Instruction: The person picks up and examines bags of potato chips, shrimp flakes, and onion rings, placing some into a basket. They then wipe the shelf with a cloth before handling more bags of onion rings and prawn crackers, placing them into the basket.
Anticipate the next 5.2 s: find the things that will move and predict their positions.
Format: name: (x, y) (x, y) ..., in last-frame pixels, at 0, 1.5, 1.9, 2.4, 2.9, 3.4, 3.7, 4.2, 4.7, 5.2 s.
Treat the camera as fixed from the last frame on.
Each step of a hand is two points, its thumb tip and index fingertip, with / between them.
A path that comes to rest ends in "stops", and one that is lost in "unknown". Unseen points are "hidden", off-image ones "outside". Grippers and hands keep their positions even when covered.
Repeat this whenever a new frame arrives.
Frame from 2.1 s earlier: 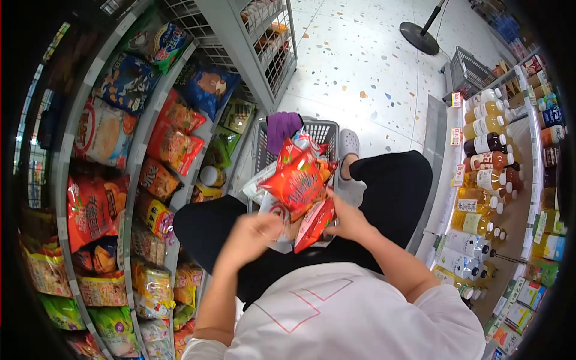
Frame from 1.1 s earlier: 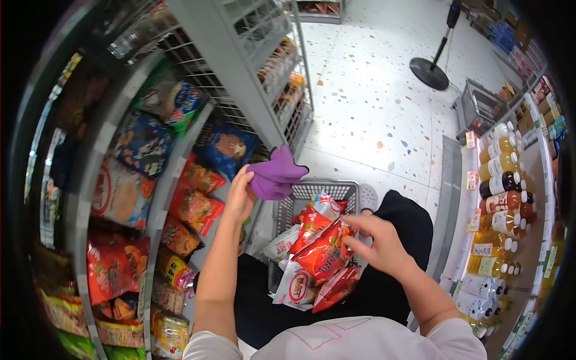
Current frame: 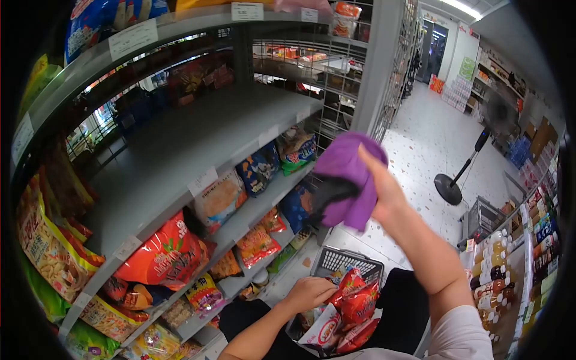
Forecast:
purple and black cleaning cloth: (347, 182) (247, 97) (196, 122) (109, 169) (188, 145) (270, 99) (270, 102) (245, 115) (303, 97) (195, 107)
left hand: (335, 294)/(336, 290) (330, 296)/(331, 275) (329, 297)/(331, 287) (322, 284)/(322, 277) (319, 282)/(317, 276) (326, 282)/(327, 273) (323, 288)/(323, 277) (323, 290)/(324, 276) (319, 296)/(319, 284) (320, 292)/(320, 279)
right hand: (360, 145)/(341, 148) (216, 98)/(221, 95) (163, 125)/(163, 117) (112, 165)/(106, 168) (180, 134)/(177, 142) (241, 79)/(250, 78) (266, 109)/(264, 87) (235, 119)/(244, 112) (272, 98)/(283, 88) (185, 113)/(187, 105)

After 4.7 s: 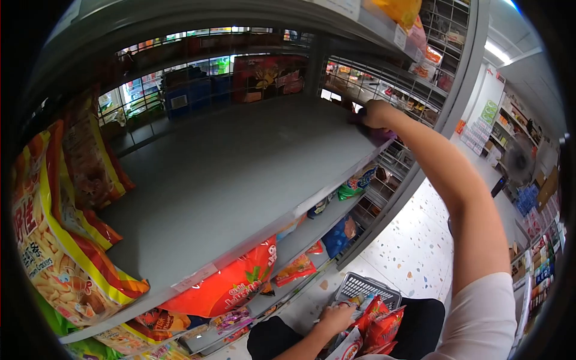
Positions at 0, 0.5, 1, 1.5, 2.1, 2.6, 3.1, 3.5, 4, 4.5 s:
purple and black cleaning cloth: (373, 126) (259, 108) (144, 197) (239, 206) (382, 131) (448, 177) (440, 295) (448, 308) hidden hidden
yellow striped prawn cracker bag: (63, 252) (63, 252) (63, 252) (63, 252) (63, 252) (63, 252) (48, 242) (110, 197) (189, 157) (189, 157)
yellow striped prawn cracker bag: (90, 225) (90, 225) (90, 225) (90, 225) (90, 225) (90, 225) (90, 225) (28, 211) (105, 176) hidden
right hand: (354, 121)/(362, 113) (256, 111)/(256, 103) (153, 199)/(144, 186) (271, 202)/(246, 218) (385, 125)/(381, 125) (445, 138)/(431, 145) (443, 274)/(441, 277) (455, 286)/(446, 289) unknown

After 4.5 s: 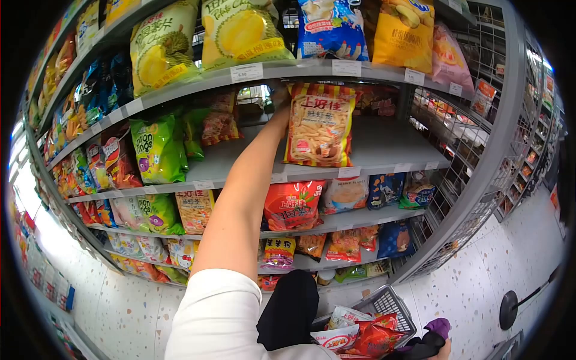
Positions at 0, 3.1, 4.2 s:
bunch of green onion ring bags: (162, 147) (164, 151) (185, 155)
left hand: (288, 91)/(280, 96) (197, 114)/(190, 99) (192, 120)/(197, 109)

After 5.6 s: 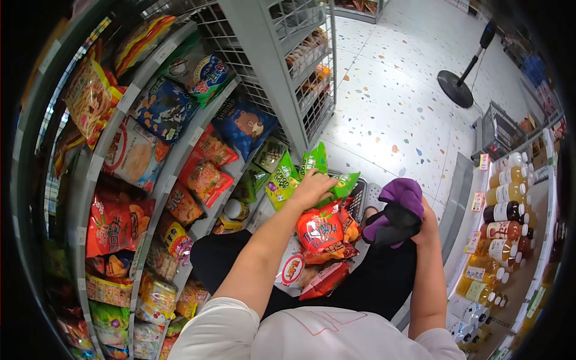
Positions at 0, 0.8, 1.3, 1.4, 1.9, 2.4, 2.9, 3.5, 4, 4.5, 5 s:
purple and black cleaning cloth: (396, 214) (395, 193) (363, 197) (313, 205) (255, 232) (186, 279) (47, 206) (79, 184) (69, 231) (68, 258) (73, 297)
bunch of green onion ring bags: (306, 178) (292, 178) stops
green onion ring bag: hidden (53, 262) (58, 258) (55, 260) (56, 276) (203, 285) (254, 244) (241, 264) (207, 279) (195, 278) (213, 262)
left hand: (331, 196)/(335, 183) (49, 261)/(48, 261) (61, 250)/(57, 249) (62, 259)/(60, 255) (54, 302)/(56, 293) (184, 297)/(189, 295) (242, 251)/(243, 257) (233, 271)/(239, 264) (209, 282)/(214, 288) (198, 279)/(202, 285) (211, 266)/(215, 268)
right hand: (409, 203)/(400, 186) (413, 185)/(401, 180) (388, 181)/(369, 171) (341, 170)/(309, 170) (297, 189)/(244, 184) (171, 282)/(166, 235) (54, 215)/(51, 197) (74, 191)/(77, 182) (66, 238)/(67, 227) (68, 265)/(66, 261) (74, 294)/(74, 294)

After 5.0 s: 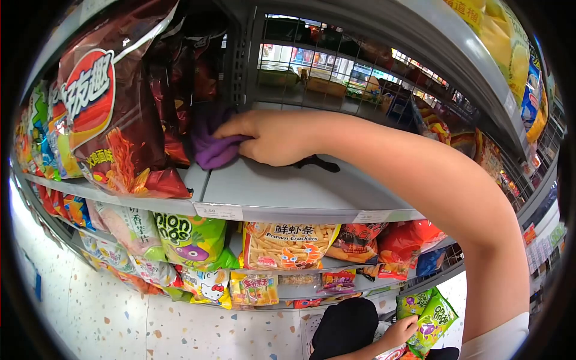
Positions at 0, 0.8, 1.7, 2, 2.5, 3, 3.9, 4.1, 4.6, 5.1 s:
purple and black cleaning cloth: (220, 137) (390, 185) (442, 170) (425, 181) (436, 184) (350, 135) (275, 122) (258, 151) (474, 189) (496, 325)
green onion ring bag: (432, 322) (430, 322) (429, 324) (428, 324) (429, 331) (431, 331) (428, 325) (427, 324) (423, 314) (428, 313)
right hand: (245, 147)/(221, 135) (419, 185)/(403, 192) (457, 152)/(448, 152) (438, 166)/(422, 157) (437, 176)/(437, 170) (342, 121)/(339, 117) (290, 127)/(284, 123) (291, 143)/(264, 138) (483, 169)/(473, 154) (503, 314)/(499, 318)

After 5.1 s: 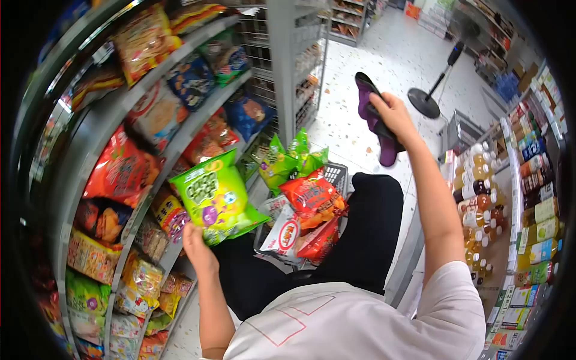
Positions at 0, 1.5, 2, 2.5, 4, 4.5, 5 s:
purple and black cleaning cloth: (378, 119) hidden hidden hidden (340, 166) stops
green onion ring bag: (216, 198) (285, 204) (261, 197) (273, 172) (210, 194) (194, 201) (183, 210)
right hand: (371, 100)/(374, 107) (304, 161)/(287, 163) (287, 147)/(270, 153) (319, 127)/(298, 133) (282, 279)/(256, 225) (298, 160)/(298, 153) (287, 161)/(296, 157)

